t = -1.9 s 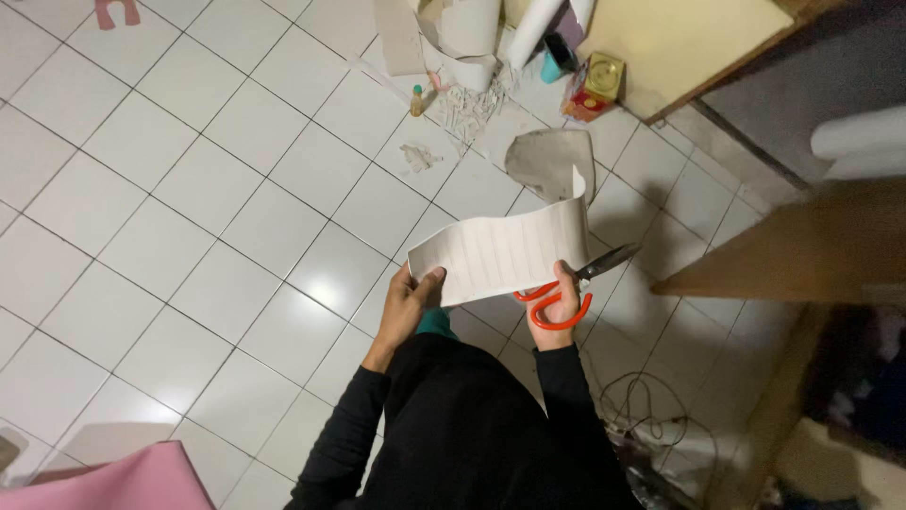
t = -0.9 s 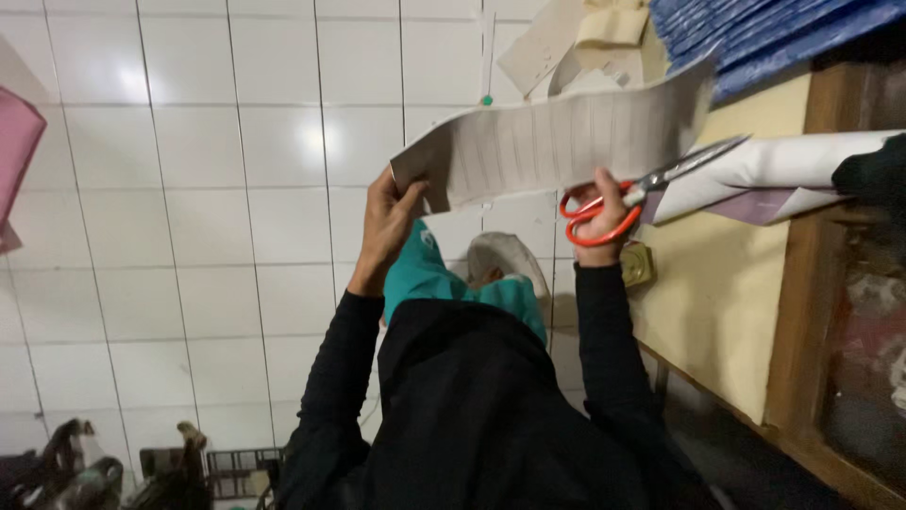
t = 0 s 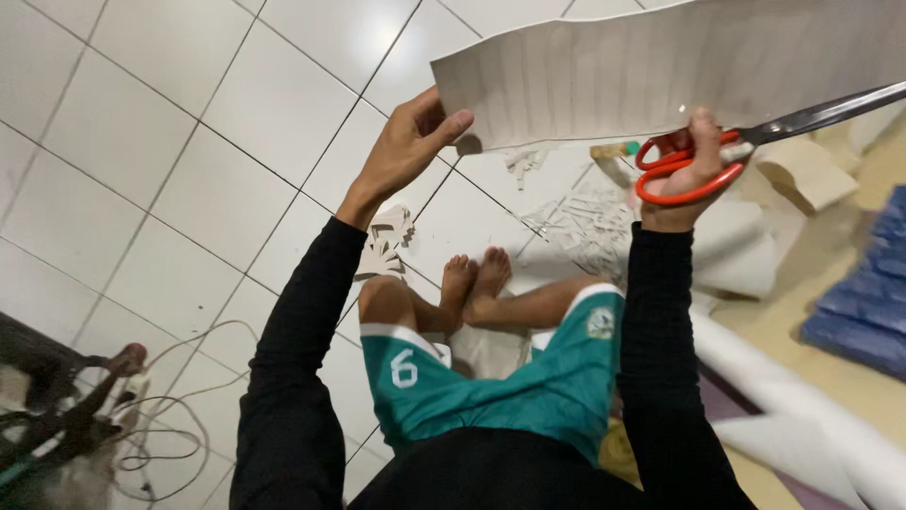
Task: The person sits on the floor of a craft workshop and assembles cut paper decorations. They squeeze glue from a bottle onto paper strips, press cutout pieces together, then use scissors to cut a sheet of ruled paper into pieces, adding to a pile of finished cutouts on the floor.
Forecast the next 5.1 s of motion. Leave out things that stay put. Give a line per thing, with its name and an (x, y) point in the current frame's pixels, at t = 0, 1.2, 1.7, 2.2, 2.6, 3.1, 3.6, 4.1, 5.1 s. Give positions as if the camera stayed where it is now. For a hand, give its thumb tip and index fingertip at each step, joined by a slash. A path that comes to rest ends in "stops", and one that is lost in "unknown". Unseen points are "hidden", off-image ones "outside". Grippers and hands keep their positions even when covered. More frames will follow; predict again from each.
orange-handled scissors: (729, 147) (585, 233) (563, 223) (545, 239) (579, 251) (638, 296) (611, 314) (552, 330) (544, 353)
long ruled paper sheet: (658, 78) (534, 184) (515, 180) (491, 201) (521, 205) (580, 226) (589, 281) (580, 279) (556, 271)
U-shaped paper cutout stack: (394, 222) (380, 203) (319, 205) (310, 213) stops
fan-shaped paper cutout stack: (379, 256) (379, 256) (379, 256) (377, 275) (344, 272) (333, 288) stops
left hand: (466, 120)/(468, 102) (366, 194)/(367, 192) (312, 218)/(288, 181) (382, 249)/(389, 232) (352, 269)/(330, 238) (411, 296)/(381, 250) (502, 280)/(503, 271) (501, 272)/(504, 263) (497, 258)/(504, 243)
right hand: (705, 114)/(703, 128) (568, 218)/(571, 210) (549, 211)/(551, 208) (530, 228)/(530, 217) (567, 237)/(566, 233) (633, 282)/(619, 274) (602, 303)/(604, 299) (541, 320)/(557, 325) (533, 353)/(535, 338)

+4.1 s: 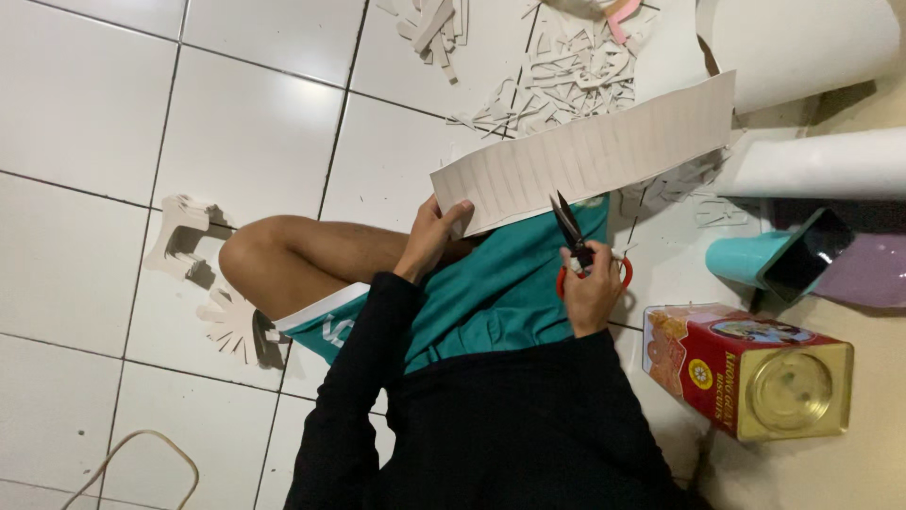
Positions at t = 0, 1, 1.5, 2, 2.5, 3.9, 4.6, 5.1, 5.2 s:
orange-handled scissors: (582, 256) (583, 289) (562, 290) (518, 289) (514, 274) (526, 269) (521, 259) stops
long ruled paper sheet: (587, 156) (547, 160) (567, 220) (589, 143) (577, 149) (524, 169) (521, 186) (521, 197) (525, 196)
left hand: (469, 199)/(471, 191) (452, 179)/(455, 155) (431, 228)/(454, 218) (450, 190)/(458, 170) (438, 190)/(446, 168) (436, 202)/(431, 156) (441, 215)/(440, 174) (445, 229)/(443, 184) (444, 231)/(440, 191)
right hand: (560, 250)/(586, 244) (566, 295)/(561, 275) (549, 287)/(541, 281) (505, 300)/(518, 263) (501, 292)/(514, 257) (521, 270)/(506, 269) (518, 257)/(503, 270) (516, 249)/(510, 273) (521, 249)/(510, 270)

